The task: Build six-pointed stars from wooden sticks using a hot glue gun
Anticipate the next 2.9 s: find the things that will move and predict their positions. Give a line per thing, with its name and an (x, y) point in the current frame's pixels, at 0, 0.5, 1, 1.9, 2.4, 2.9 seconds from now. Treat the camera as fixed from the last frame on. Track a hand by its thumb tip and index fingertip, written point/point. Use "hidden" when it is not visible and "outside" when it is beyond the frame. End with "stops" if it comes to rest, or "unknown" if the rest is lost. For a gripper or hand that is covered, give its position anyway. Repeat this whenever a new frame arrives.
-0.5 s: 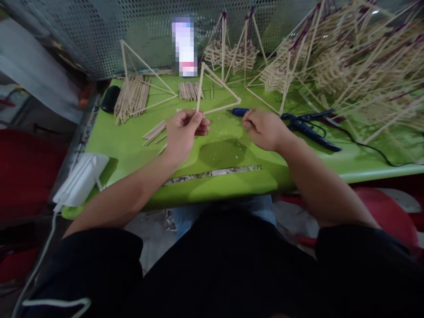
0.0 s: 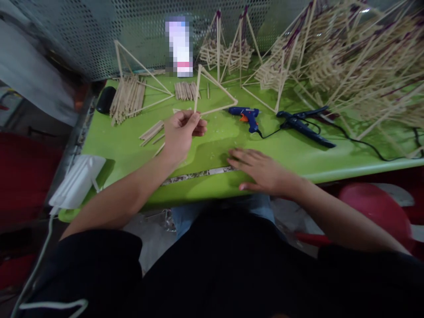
wooden stick triangle: (211, 94) (213, 97) (213, 101) (214, 100) (216, 103) (217, 107)
left hand: (200, 110)/(201, 116) (201, 115)/(203, 118) (202, 117)/(203, 119) (202, 118)/(204, 120) (203, 120)/(206, 122) (205, 122)/(206, 124)
right hand: (239, 181)/(231, 156) (318, 173)/(333, 165) (237, 192)/(239, 154) (265, 178)/(274, 146) (310, 199)/(306, 195) (265, 163)/(270, 138)

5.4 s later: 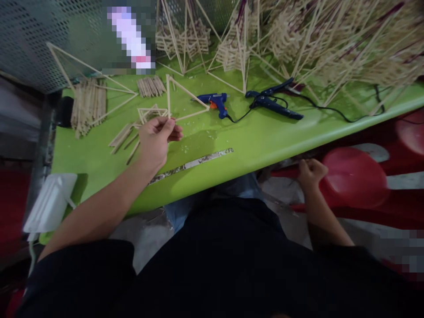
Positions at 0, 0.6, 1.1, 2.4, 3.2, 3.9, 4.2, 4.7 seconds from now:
wooden stick triangle: (182, 102) (180, 102) (180, 104) (187, 109) (179, 105) (187, 115) (182, 118) (177, 117)
left hand: (174, 118)/(174, 122) (173, 117)/(172, 121) (172, 116)/(171, 122) (173, 119)/(169, 120) (170, 119)/(168, 117) (195, 137)/(192, 130) (200, 136)/(196, 133) (191, 133)/(189, 134)
right hand: (282, 156)/(286, 148) (227, 190)/(237, 186) (204, 106)/(209, 106) (196, 128)/(204, 135) (203, 111)/(206, 112) (193, 125)/(195, 126) (187, 129)/(191, 131) (213, 115)/(230, 114)

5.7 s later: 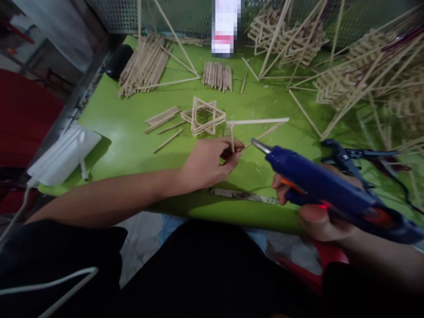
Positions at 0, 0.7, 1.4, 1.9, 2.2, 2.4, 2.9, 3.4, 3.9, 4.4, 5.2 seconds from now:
wooden stick triangle: (250, 132) (256, 139) (258, 143) (259, 144) (259, 144) (259, 144) (260, 145) (259, 145) (258, 144) (255, 143) (246, 131)
blue hot glue gun: (331, 190) (306, 190) hidden hidden hidden hidden (305, 195) (309, 196) (313, 195) (309, 199) (323, 114)
left hand: (238, 157)/(242, 157) (236, 159)/(239, 160) (237, 160)/(239, 165) (237, 162)/(241, 166) (237, 163)/(238, 170) (238, 163)/(238, 169) (237, 163)/(240, 168) (237, 161)/(242, 162) (236, 159)/(241, 161) (236, 160)/(239, 164) (242, 160)/(242, 156)
right hand: (298, 211)/(280, 174) (280, 203)/(278, 190) unknown

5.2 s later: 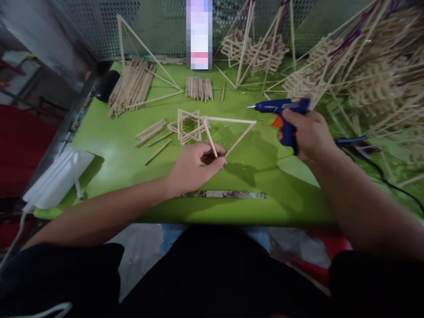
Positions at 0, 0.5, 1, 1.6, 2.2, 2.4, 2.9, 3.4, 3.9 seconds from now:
wooden stick triangle: (227, 134) (230, 138) (246, 165) (243, 163) (241, 163) (241, 162) (239, 164) (236, 169) (237, 171)
blue hot glue gun: (286, 113) (269, 127) stops
left hand: (227, 161)/(227, 158) (227, 163)/(226, 161) (229, 185)/(229, 183) (234, 183)/(229, 182) (233, 181)/(228, 182) (232, 182)/(227, 182) (231, 159)/(228, 174) (228, 160)/(226, 177) (230, 163)/(225, 179)
right hand: (280, 112)/(284, 120) (274, 127)/(291, 139) (255, 158)/(261, 165) (249, 160)/(253, 165) (248, 159)/(252, 167) (247, 160)/(252, 166) (243, 166)/(251, 174) (239, 169)/(251, 182) (242, 165)/(250, 174)

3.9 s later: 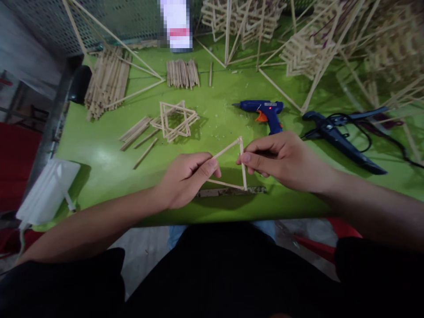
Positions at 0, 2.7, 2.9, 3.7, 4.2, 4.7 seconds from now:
wooden stick triangle: (229, 169) (164, 80) (158, 75) (178, 85) (200, 116) (201, 130)
layered wooden stick star: (176, 121) (176, 121) (176, 121) (200, 135) stops
left hand: (219, 161)/(217, 178) (155, 96)/(160, 106) (149, 91)/(154, 99) (163, 102)/(167, 109) (186, 123)/(191, 129) (188, 136)/(188, 127)

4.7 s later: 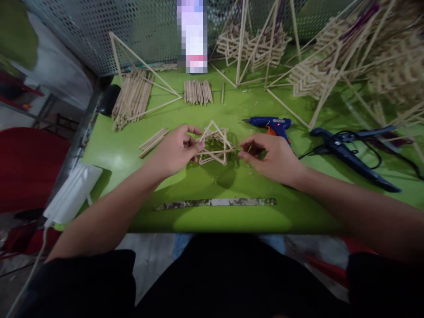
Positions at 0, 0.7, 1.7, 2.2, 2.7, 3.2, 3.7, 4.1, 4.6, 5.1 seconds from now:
wooden stick triangle: (213, 142) (214, 145) (214, 146) (215, 146) (214, 147) (221, 149) (227, 159) stops
blue hot glue gun: (274, 125) (274, 125) (274, 125) (274, 125) (274, 125) (274, 125) (274, 125) (276, 124) (304, 81) (297, 87)
layered wooden stick star: (215, 147) (215, 147) (215, 147) (215, 147) (215, 147) (222, 152) (228, 160) stops
left hand: (202, 147)/(202, 139) (209, 161)/(201, 148) (207, 159)/(201, 153) (209, 159)/(202, 152) (206, 164)/(202, 124) (214, 168)/(207, 136) (217, 177)/(214, 147) (216, 180)/(216, 145) (221, 172)/(224, 155) (221, 172)/(222, 157)
right hand: (240, 154)/(238, 151) (238, 156)/(235, 142) (237, 160)/(231, 142) (236, 160)/(230, 141) (239, 157)/(230, 140) (259, 150)/(249, 137) (280, 130)/(291, 137) (267, 132)/(289, 138) (302, 98)/(306, 114) (292, 105)/(296, 115)

